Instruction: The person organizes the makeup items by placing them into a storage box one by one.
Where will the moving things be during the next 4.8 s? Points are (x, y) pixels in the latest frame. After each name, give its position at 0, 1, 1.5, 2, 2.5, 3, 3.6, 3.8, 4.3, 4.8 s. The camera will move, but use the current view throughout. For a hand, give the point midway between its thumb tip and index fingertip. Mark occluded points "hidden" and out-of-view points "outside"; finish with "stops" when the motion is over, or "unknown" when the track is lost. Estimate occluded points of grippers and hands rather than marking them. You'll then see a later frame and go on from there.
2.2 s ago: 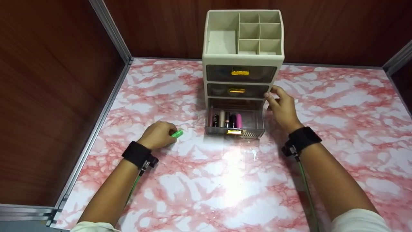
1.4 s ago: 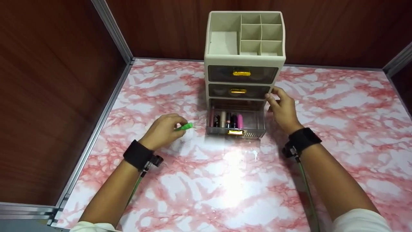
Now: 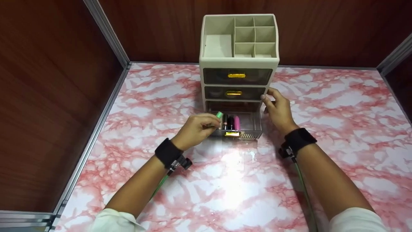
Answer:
green lip balm tube: (219, 117) (245, 113) (247, 113) (248, 117) (247, 120) (245, 121) (243, 121) stops
left hand: (222, 127) (252, 110) (256, 108) (256, 109) (255, 116) (251, 118) stops

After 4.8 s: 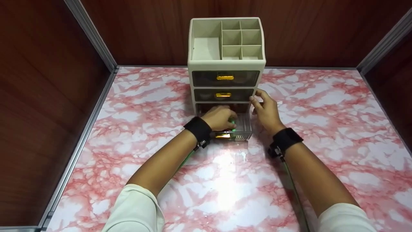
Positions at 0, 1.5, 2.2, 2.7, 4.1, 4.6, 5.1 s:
green lip balm tube: (233, 125) (222, 123) (222, 123) (222, 123) (222, 123) (222, 123) hidden
clear plastic drawer with gold handle: (226, 131) (226, 131) (226, 131) (221, 128) (222, 119) (221, 115) (222, 112)
left hand: (239, 121) (203, 116) (199, 134) (199, 134) (199, 123) (200, 117) (199, 113)
right hand: (254, 92) (258, 97) (254, 130) (254, 136) (253, 125) (252, 119) (251, 115)

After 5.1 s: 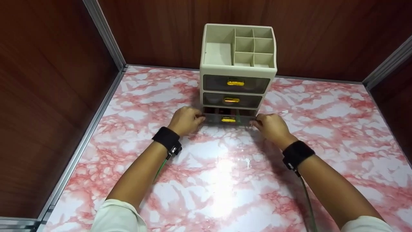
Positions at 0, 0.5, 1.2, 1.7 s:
right hand: (258, 121) (258, 117) (257, 113) (257, 114)

